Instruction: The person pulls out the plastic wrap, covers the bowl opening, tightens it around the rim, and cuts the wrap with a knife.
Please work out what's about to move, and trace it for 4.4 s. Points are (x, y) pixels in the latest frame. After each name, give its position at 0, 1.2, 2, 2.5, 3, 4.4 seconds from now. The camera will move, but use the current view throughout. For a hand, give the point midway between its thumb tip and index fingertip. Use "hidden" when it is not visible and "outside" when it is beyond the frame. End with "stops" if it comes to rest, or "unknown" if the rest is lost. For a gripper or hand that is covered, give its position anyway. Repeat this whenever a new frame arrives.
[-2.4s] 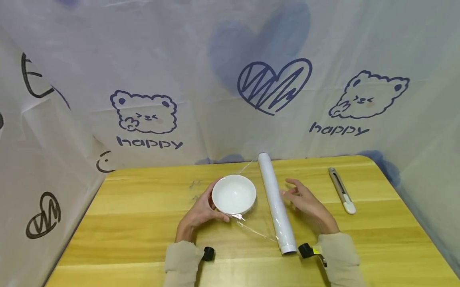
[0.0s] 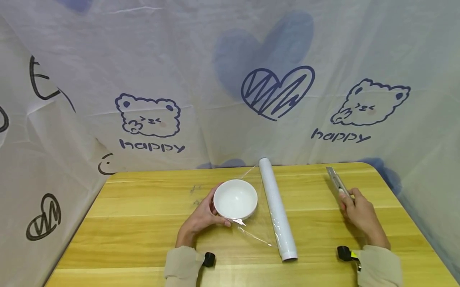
gray utility knife: (341, 190) (335, 190) (274, 173) (273, 170) (269, 169) (270, 180)
left hand: (227, 199) (220, 187) (253, 165) stops
right hand: (334, 192) (325, 189) (268, 174) (269, 173) (265, 170) (270, 188)

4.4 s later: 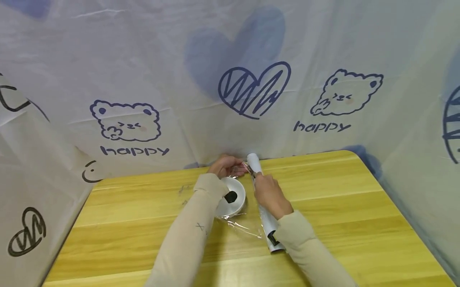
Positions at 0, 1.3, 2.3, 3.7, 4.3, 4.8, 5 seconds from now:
gray utility knife: (254, 176) (257, 193) (262, 218) (276, 278) (310, 201) (314, 185) (324, 184)
left hand: (243, 162) (242, 162) (242, 160) (242, 160) (227, 160) (218, 187) (217, 193)
right hand: (256, 183) (259, 200) (265, 219) (277, 275) (301, 206) (304, 178) (314, 173)

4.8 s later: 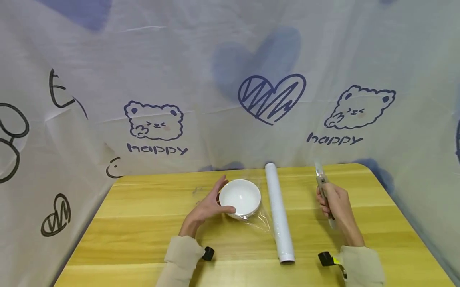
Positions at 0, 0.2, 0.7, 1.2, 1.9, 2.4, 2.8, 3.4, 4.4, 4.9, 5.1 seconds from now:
gray utility knife: (323, 192) (333, 192) (338, 204) stops
left hand: (230, 188) (230, 193) (230, 195) (230, 196) (225, 197) stops
right hand: (314, 186) (324, 181) (331, 190) (331, 189) (335, 194) (289, 196) (250, 218) (249, 222) (239, 232) (238, 222) (236, 220)

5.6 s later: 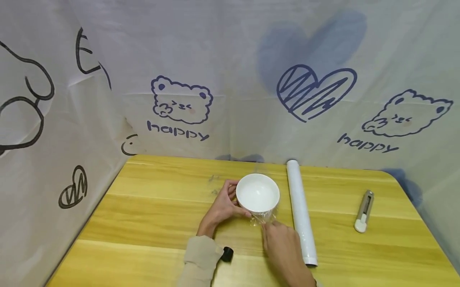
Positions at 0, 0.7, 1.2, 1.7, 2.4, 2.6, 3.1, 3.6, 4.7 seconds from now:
roll of plastic wrap: (300, 211) (300, 211) (300, 211) (300, 211) (319, 214) (326, 214) (334, 215) stops
right hand: (262, 226) (265, 230) (255, 221) (257, 223) (265, 215) (267, 218) (276, 227) (267, 220) (265, 209)

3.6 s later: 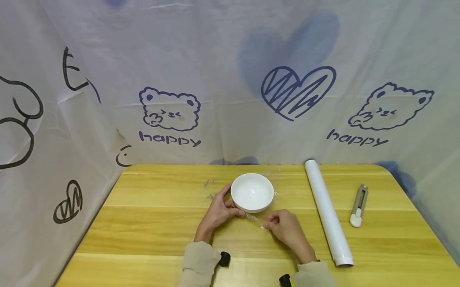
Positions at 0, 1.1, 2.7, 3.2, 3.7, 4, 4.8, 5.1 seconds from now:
right hand: (262, 220) (259, 210) (257, 206) (258, 212) unknown

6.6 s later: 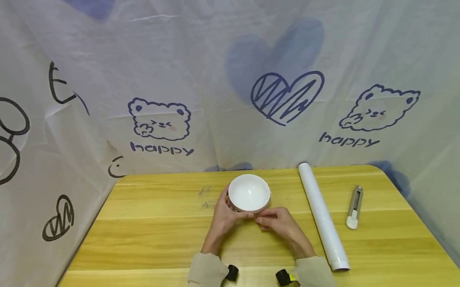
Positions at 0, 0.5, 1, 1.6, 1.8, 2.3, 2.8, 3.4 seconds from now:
white bowl: (249, 194) (248, 193) (248, 196) (250, 198) (251, 198) (249, 201) (250, 201) (254, 202)
left hand: (240, 194) (235, 194) (238, 195) (239, 196) (238, 193) (228, 186) (228, 186) (234, 185)
right hand: (254, 213) (266, 197) (260, 198) (262, 199) (260, 200) (256, 202) (257, 201) (262, 202)

